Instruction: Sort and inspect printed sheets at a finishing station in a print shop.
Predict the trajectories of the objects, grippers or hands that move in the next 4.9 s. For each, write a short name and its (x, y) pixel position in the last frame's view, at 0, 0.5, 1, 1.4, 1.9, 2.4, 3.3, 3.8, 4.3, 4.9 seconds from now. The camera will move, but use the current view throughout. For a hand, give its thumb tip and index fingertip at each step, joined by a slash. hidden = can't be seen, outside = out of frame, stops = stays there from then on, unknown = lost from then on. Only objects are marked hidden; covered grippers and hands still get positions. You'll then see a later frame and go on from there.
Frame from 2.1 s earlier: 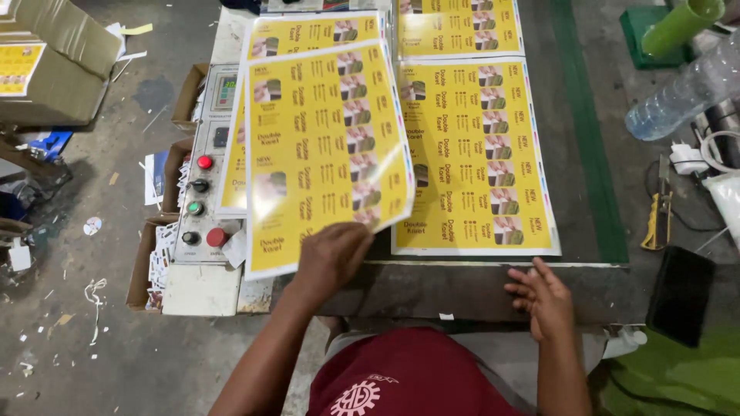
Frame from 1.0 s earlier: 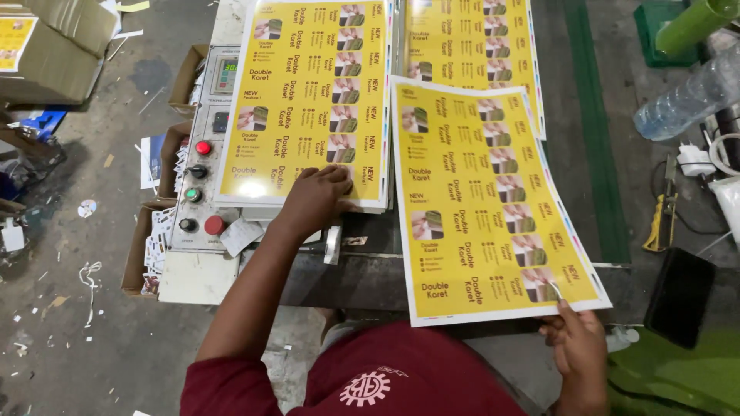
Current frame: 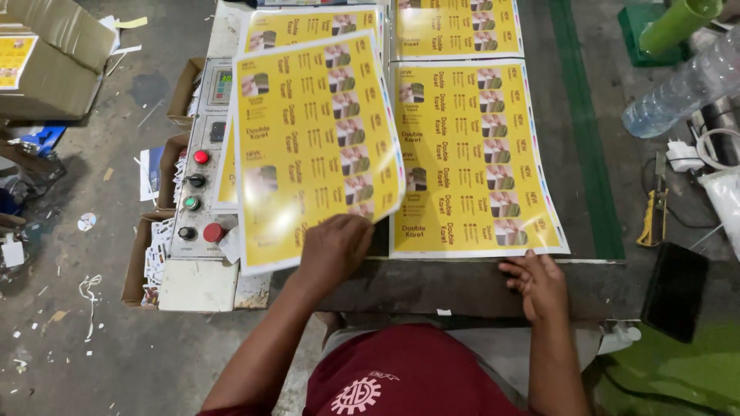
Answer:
yellow printed sheet: (472, 158) (461, 49) (461, 49) (461, 49) (461, 49) hidden hidden hidden hidden hidden
yellow printed sheet: (318, 150) (379, 191) (447, 190) (483, 200) (473, 180) (456, 42) stops
yellow printed sheet: (303, 29) (303, 29) (303, 29) (303, 29) (300, 108) (342, 166) (481, 191) (485, 203) (472, 158) (459, 46)
yellow printed sheet: hidden hidden hidden hidden hidden (286, 45) (286, 45) (301, 103) (323, 137) (383, 186)
left hand: (371, 232)/(366, 230) (458, 294)/(455, 283) (371, 220)/(360, 193) (348, 208)/(346, 195) (340, 186)/(339, 193) (406, 263)/(406, 256) (359, 210)/(354, 182) (337, 174)/(336, 173) (377, 222)/(372, 222) (454, 294)/(454, 281)
right hand: (531, 255)/(529, 250) (470, 290)/(459, 280) (542, 293)/(536, 281) (570, 311)/(565, 303) (547, 291)/(542, 283) (510, 276)/(507, 261) (566, 299)/(561, 293) (569, 310)/(563, 306) (546, 258)/(543, 251) (481, 288)/(472, 279)

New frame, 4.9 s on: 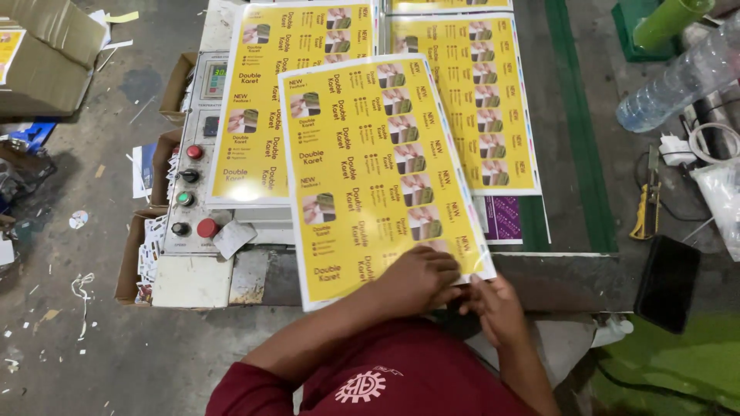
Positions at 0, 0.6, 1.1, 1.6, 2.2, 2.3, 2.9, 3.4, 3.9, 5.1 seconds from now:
yellow printed sheet: (379, 179) (477, 196) (475, 196) (470, 150) (449, 23) stops
yellow printed sheet: (283, 92) (283, 92) (289, 100) (319, 135) (381, 181) (396, 177) (477, 188) (480, 200) (463, 141) (479, 11)
yellow printed sheet: hidden hidden hidden (283, 92) (283, 92) (283, 92) (283, 92) (294, 101) (305, 137) (491, 206)
left hand: (451, 286)/(451, 274) (354, 208)/(348, 181) (334, 177)/(330, 182) (378, 221)/(373, 221) (450, 278)/(445, 271) (427, 251)/(423, 249) (349, 203)/(342, 184) (336, 171)/(330, 179) (364, 216)/(362, 214) (345, 211)/(340, 188)
right hand: (478, 281)/(468, 272) (563, 298)/(558, 291) (560, 301)/(555, 293) (543, 256)/(548, 247) (481, 276)/(470, 270) (497, 275)/(489, 265) (570, 293)/(564, 288) (567, 300)/(562, 296) (538, 233)/(541, 224) (555, 289)/(550, 283)

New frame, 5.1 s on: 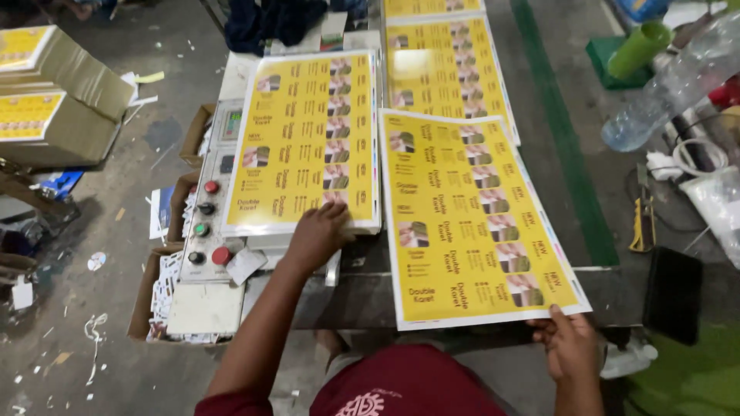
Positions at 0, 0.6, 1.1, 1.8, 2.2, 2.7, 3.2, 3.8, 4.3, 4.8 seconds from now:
yellow printed sheet: (474, 217) (469, 201) (454, 56) (454, 56) (454, 56) (454, 56) (454, 56) (454, 56) hidden hidden
yellow printed sheet: (306, 139) (306, 139) (306, 140) (364, 184) (400, 191) (488, 195) (470, 158) (435, 65) stops
yellow printed sheet: hidden hidden hidden (290, 114) (290, 114) (290, 114) (310, 142) (396, 220) (471, 211) (464, 207)
left hand: (347, 238)/(342, 217) (339, 228)/(339, 214) (330, 227)/(332, 224) (418, 278)/(412, 274) (388, 273)/(392, 262) (338, 237)/(311, 211) (312, 218)/(314, 215) (430, 300)/(428, 286) (350, 229)/(325, 203) (333, 240)/(331, 225)
right hand: (555, 311)/(550, 305) (543, 304)/(538, 298) (525, 256)/(530, 244) (436, 289)/(427, 268) (461, 292)/(458, 274) (540, 299)/(538, 285) (521, 234)/(520, 227) (445, 290)/(439, 277) (527, 306)/(523, 293) (531, 300)/(528, 292)

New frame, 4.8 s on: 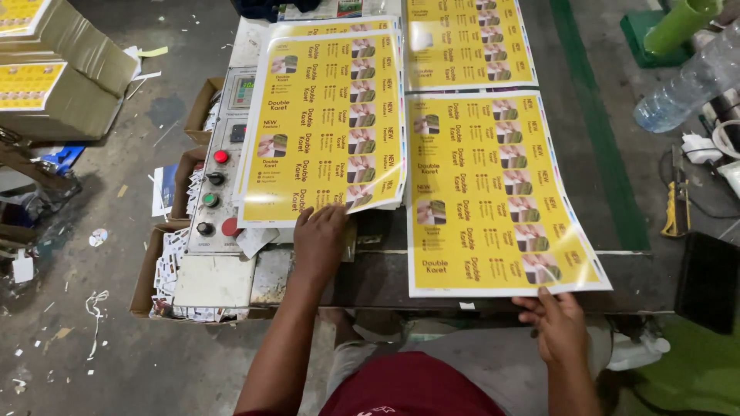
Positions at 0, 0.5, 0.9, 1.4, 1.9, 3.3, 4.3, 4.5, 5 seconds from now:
yellow printed sheet: (497, 191) (477, 47) (477, 47) (477, 47) (477, 47) (477, 47) hidden hidden hidden
yellow printed sheet: (326, 127) (322, 185) (397, 225) (488, 203) (500, 205) (469, 63) stops
yellow printed sheet: hidden (304, 114) (304, 114) (304, 114) (330, 111) (438, 212) (498, 204) (492, 180) (463, 43)
yellow printed sheet: hidden hidden hidden hidden hidden (312, 114) (332, 140) (333, 150) (375, 193)
left hand: (346, 225)/(343, 210) (363, 243)/(364, 238) (443, 314)/(444, 292) (370, 224)/(342, 187) (339, 207)/(340, 193) (391, 240)/(385, 220) (343, 217)/(339, 213) (352, 227)/(348, 228) (418, 286)/(417, 276)
right hand: (544, 290)/(540, 282) (528, 262)/(531, 247) (471, 294)/(462, 282) (557, 302)/(553, 296) (561, 306)/(557, 303) (527, 295)/(521, 288) (563, 295)/(557, 295) (553, 259)/(551, 252) (487, 300)/(483, 277)

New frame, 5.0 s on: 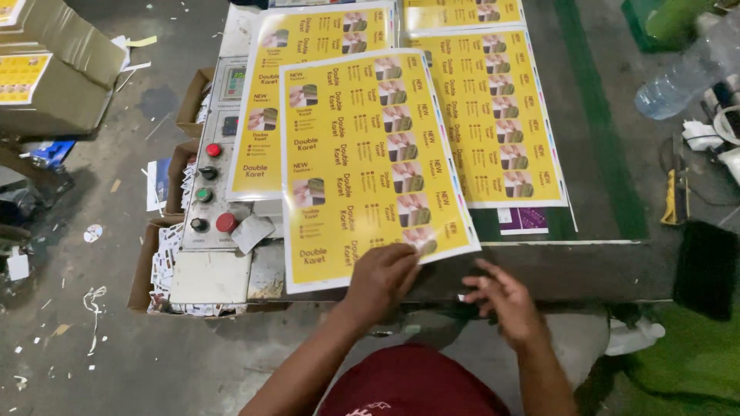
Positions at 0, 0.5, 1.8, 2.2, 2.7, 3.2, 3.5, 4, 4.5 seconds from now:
yellow printed sheet: (372, 170) (430, 186) (485, 151) (466, 44) stops
yellow printed sheet: (283, 75) (283, 75) (314, 129) (363, 206) (433, 199) (513, 206) (514, 211) (500, 162) outside
yellow printed sheet: hidden hidden (300, 93) (300, 93) (300, 93) (300, 93) (300, 93) (326, 103) (320, 96)
left hand: (417, 267)/(416, 257) (399, 235)/(398, 222) (345, 206)/(347, 201) (439, 284)/(441, 269) (393, 228)/(390, 213) (368, 195)/(353, 169) (360, 192)/(355, 175) (347, 181)/(346, 181) (320, 152)/(318, 158)
right hand: (485, 282)/(482, 261) (516, 275)/(509, 268) (555, 254)/(557, 243) (475, 294)/(466, 277) (543, 283)/(538, 269) (604, 312)/(600, 304) (600, 318)/(595, 309) (552, 241)/(551, 236) (532, 222)/(542, 208)

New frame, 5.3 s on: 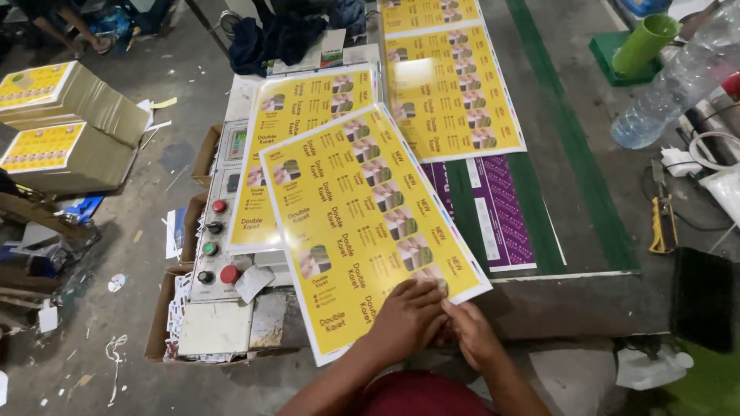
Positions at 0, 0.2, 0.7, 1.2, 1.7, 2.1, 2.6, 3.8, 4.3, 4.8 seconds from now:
yellow printed sheet: (368, 229) (394, 219) (483, 188) (453, 150) (426, 95) (426, 95) (426, 95) (426, 95) hidden hidden
yellow printed sheet: (295, 121) (295, 121) (295, 121) (300, 139) (276, 141) (339, 182) (425, 183) (455, 102) stops
yellow printed sheet: hidden hidden hidden hidden hidden (252, 132) (252, 132) (260, 137) (313, 139) (420, 171)
left hand: (440, 317)/(442, 302) (418, 296)/(416, 278) (362, 253)/(341, 223) (344, 242)/(346, 236) (329, 228)/(333, 226) (433, 288)/(432, 273) (367, 243)/(353, 220) (332, 248)/(338, 241) (317, 202)/(313, 204) (450, 298)/(446, 280)
right hand: (451, 304)/(439, 304) (481, 302)/(473, 295) (562, 298)/(556, 290) (519, 243)/(518, 238) (503, 225)/(505, 214) (462, 284)/(454, 280) (526, 276)/(523, 270) (525, 227)/(529, 217) (467, 265)/(462, 251) (464, 286)/(457, 280)

